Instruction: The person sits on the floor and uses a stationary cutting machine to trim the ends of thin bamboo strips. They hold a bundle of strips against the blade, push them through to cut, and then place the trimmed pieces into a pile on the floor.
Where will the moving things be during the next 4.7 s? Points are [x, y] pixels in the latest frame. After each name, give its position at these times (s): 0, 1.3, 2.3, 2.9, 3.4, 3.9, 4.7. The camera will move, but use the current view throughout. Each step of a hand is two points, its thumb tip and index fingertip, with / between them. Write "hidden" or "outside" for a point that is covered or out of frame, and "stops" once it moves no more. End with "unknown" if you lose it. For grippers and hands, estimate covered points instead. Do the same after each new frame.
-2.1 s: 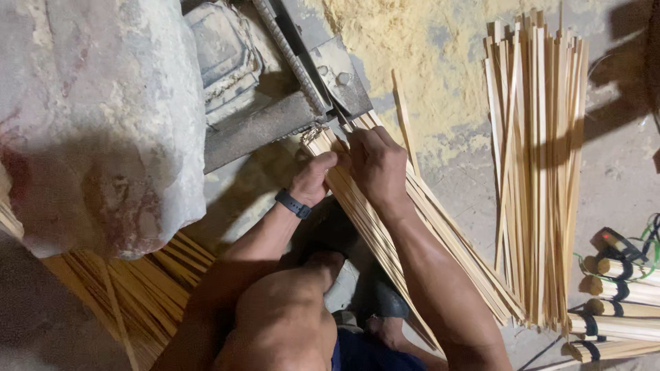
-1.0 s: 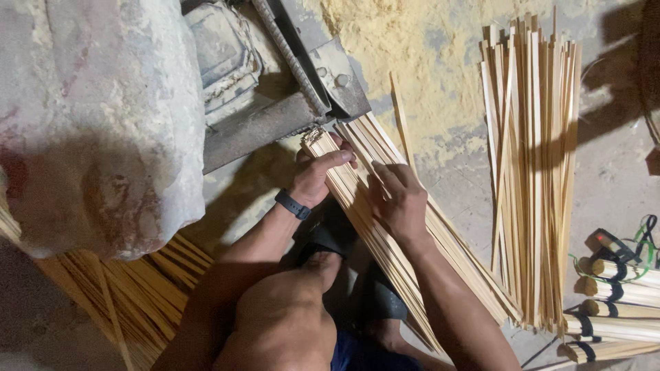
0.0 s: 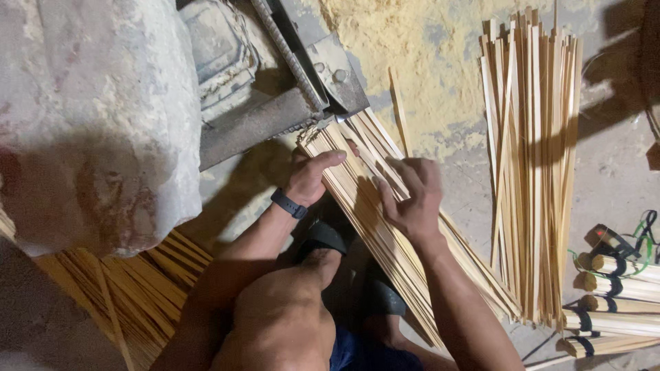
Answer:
right hand: [380, 177]/[387, 161] [371, 164]/[369, 157] [364, 153]/[364, 141] [350, 144]/[348, 134] [372, 167]/[371, 161] [375, 176]/[378, 160] [371, 182]/[372, 166]

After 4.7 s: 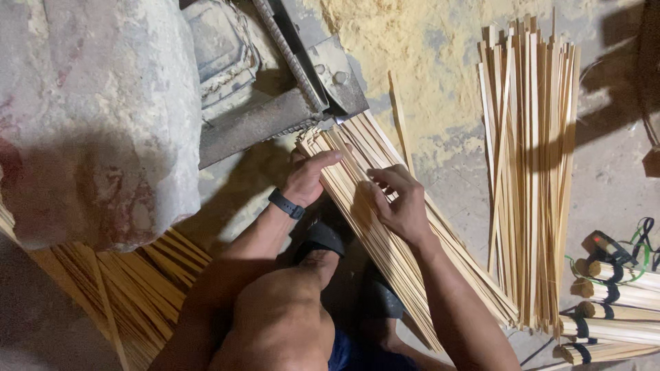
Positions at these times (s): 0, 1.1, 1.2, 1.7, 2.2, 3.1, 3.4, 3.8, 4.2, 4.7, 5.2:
right hand: [370, 183]/[372, 168] [375, 171]/[377, 157] [373, 183]/[373, 169] [357, 149]/[354, 141] [360, 152]/[362, 148] [371, 176]/[370, 172] [345, 139]/[345, 132] [369, 174]/[367, 171] [358, 148]/[357, 144] [352, 143]/[351, 146] [369, 184]/[365, 180]

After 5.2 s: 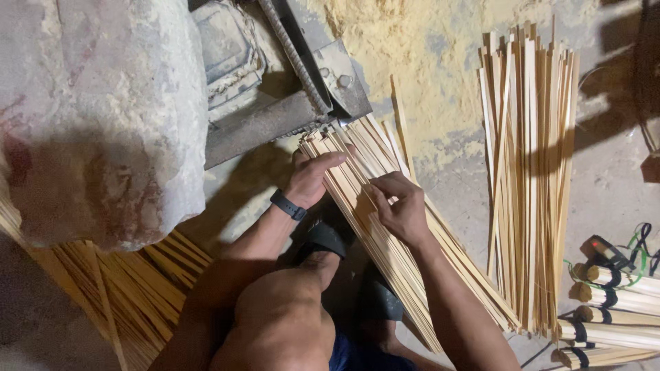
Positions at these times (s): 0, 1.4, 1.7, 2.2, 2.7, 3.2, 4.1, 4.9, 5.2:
right hand: [371, 186]/[367, 182] [352, 148]/[351, 145] [379, 184]/[378, 170] [365, 155]/[362, 146] [346, 144]/[350, 143] [371, 181]/[370, 173] [360, 154]/[358, 145] [354, 148]/[353, 140] [373, 183]/[372, 179]

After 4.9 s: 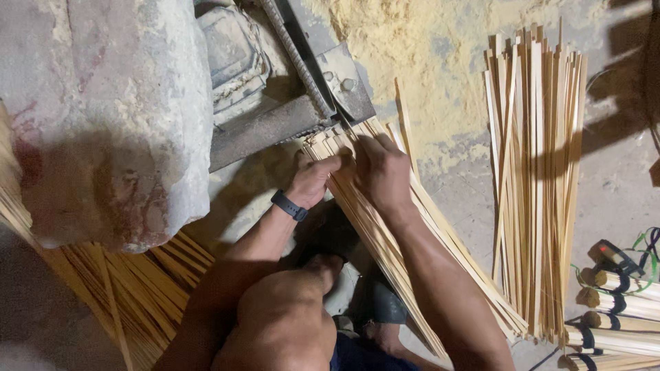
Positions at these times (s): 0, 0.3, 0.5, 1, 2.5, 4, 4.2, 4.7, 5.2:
left hand: [342, 161]/[345, 156] [350, 158]/[346, 145] [340, 162]/[341, 144] [348, 160]/[352, 149] [345, 155]/[347, 142] [342, 156]/[346, 151] [336, 152]/[333, 146] [342, 157]/[346, 151] [338, 162]/[341, 157]
right hand: [358, 151]/[357, 143] [377, 186]/[377, 182] [369, 154]/[368, 159] [377, 186]/[372, 174] [374, 170]/[373, 163] [375, 165]/[370, 156] [357, 145]/[355, 141] [368, 161]/[364, 155] [383, 188]/[388, 171]

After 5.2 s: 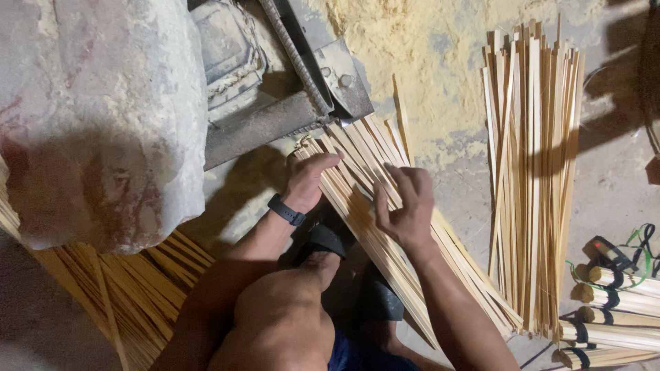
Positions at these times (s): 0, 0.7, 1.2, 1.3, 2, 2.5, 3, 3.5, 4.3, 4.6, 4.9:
left hand: [336, 159]/[338, 154] [335, 154]/[335, 148] [340, 151]/[345, 145] [336, 149]/[342, 144] [335, 154]/[337, 140] [344, 158]/[351, 150] [337, 154]/[341, 147] [344, 152]/[346, 142] [342, 156]/[345, 147] stops
right hand: [381, 186]/[386, 168] [356, 149]/[361, 149] [363, 157]/[361, 158] [357, 152]/[355, 152] [354, 150]/[352, 138] [369, 188]/[368, 185] [357, 150]/[357, 144] [371, 177]/[370, 169] [369, 161]/[368, 161] [363, 155]/[362, 152] [373, 175]/[373, 169]

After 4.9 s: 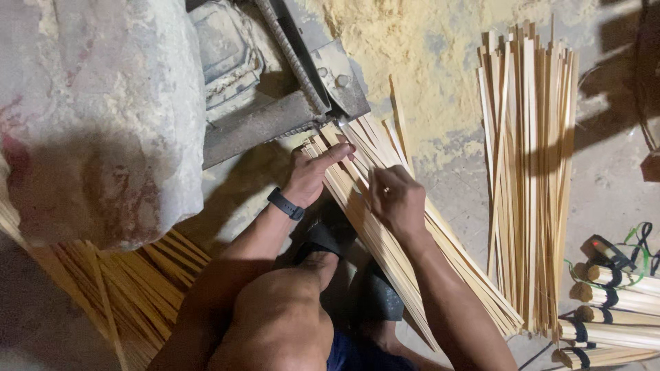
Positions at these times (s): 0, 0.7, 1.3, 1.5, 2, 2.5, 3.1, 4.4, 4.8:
left hand: [342, 154]/[345, 148] [346, 157]/[348, 151] [337, 154]/[340, 147] [346, 153]/[348, 149] [344, 157]/[343, 149] [332, 157]/[335, 148] [337, 156]/[340, 145] [342, 158]/[342, 147] [329, 152]/[332, 142]
right hand: [370, 174]/[370, 168] [368, 182]/[366, 175] [365, 162]/[368, 154] [370, 183]/[374, 170] [369, 164]/[368, 154] [352, 146]/[349, 146] [359, 149]/[358, 141] [371, 186]/[364, 177] [351, 143]/[349, 135]

